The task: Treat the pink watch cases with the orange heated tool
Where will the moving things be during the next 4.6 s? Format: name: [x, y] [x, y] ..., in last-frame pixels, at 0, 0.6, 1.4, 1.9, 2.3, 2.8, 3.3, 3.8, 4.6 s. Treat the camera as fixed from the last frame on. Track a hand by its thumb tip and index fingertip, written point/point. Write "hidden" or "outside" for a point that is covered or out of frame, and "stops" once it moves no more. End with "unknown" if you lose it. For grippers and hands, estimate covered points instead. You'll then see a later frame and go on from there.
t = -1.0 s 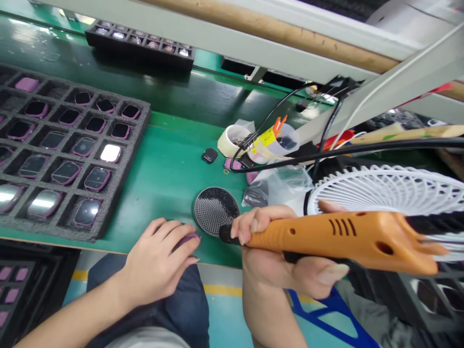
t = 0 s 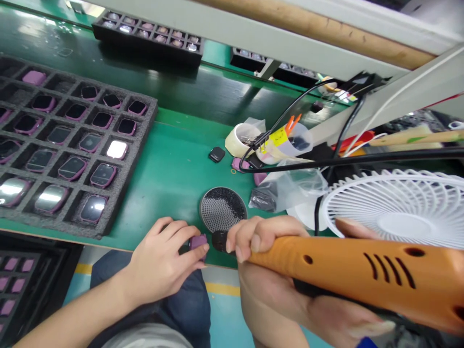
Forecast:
orange electric tool: [355, 271] [326, 261] [375, 255] [353, 251] [370, 263] [346, 272] [333, 269] [321, 274] [305, 269]
left hand: [203, 259]/[205, 248] [204, 258]/[206, 248] [200, 259]/[205, 245] [195, 253]/[202, 245] [199, 252]/[205, 247] [198, 252]/[206, 247] [198, 252]/[207, 246] [200, 253]/[207, 246] [202, 253]/[205, 245]
right hand: [383, 318]/[341, 224] [374, 331]/[311, 218] [417, 304]/[350, 209] [385, 301]/[338, 213] [401, 314]/[352, 218] [369, 322]/[330, 227] [356, 317]/[331, 225] [366, 331]/[318, 239] [337, 315]/[309, 231]

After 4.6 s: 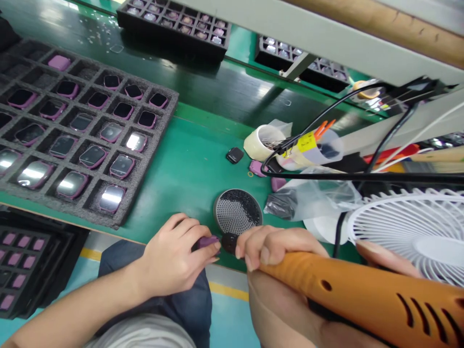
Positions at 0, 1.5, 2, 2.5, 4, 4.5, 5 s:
orange electric tool: [362, 293] [397, 282] [390, 251] [384, 252] [368, 290] [363, 274] [316, 257]
pink watch case: [205, 243] [205, 240] [207, 240] [207, 239] [207, 240] [207, 238] [125, 141]
left hand: [215, 253]/[217, 246] [213, 251]/[216, 243] [213, 256]/[213, 240] [209, 256]/[217, 246] [215, 256]/[217, 245] [214, 255]/[216, 244] [124, 146]/[137, 130]
right hand: outside/[369, 251] outside/[344, 229] [407, 298]/[362, 214] [398, 298]/[348, 216] outside/[326, 241] [382, 337]/[312, 229] [385, 303]/[308, 227]

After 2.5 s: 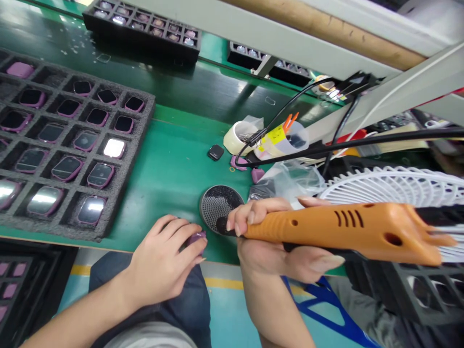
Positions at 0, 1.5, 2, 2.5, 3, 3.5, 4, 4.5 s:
orange electric tool: [334, 228] [320, 264] [317, 251] [287, 241] [297, 241] [302, 242] [358, 236] [357, 235]
pink watch case: [196, 238] [195, 239] [196, 237] [100, 149] [71, 110] [46, 77] stops
pink watch case: [20, 70] [20, 70] [20, 70] [20, 70] [24, 68] [29, 66] [34, 64] [179, 235]
left hand: [199, 254]/[205, 243] [205, 253]/[206, 242] [203, 252]/[204, 241] [100, 154]/[112, 137] [76, 92]/[65, 72] unknown
right hand: [344, 267]/[307, 200] [371, 336]/[288, 225] [334, 304]/[277, 216] [341, 272]/[278, 214] [334, 280]/[278, 215] [339, 280]/[286, 212] [340, 246]/[351, 207] [373, 268]/[339, 206]

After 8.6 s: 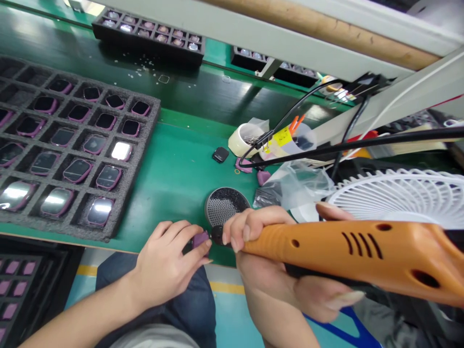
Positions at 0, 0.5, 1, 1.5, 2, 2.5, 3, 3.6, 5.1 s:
orange electric tool: [344, 253] [326, 254] [339, 244] [339, 226] [374, 256] [339, 254] [318, 259] [372, 250] [338, 257]
right hand: [362, 293]/[327, 212] [330, 293]/[310, 215] [369, 298]/[316, 206] [359, 255]/[310, 201] [430, 301]/[334, 211] [366, 308]/[302, 220] [325, 321]/[281, 220] [383, 288]/[317, 211] [360, 311]/[290, 220]

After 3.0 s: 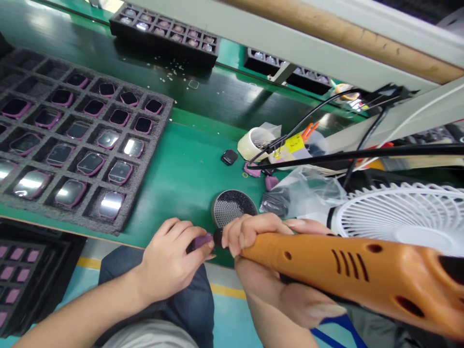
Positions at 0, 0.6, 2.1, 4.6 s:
orange electric tool: [339, 267] [395, 263] [359, 267] [283, 199]
left hand: [208, 248]/[210, 246] [207, 250]/[213, 241] [210, 254]/[213, 245] [61, 181]/[68, 167]
right hand: [345, 328]/[299, 226] [406, 301]/[336, 219] [382, 322]/[307, 227] [251, 209]/[257, 192]

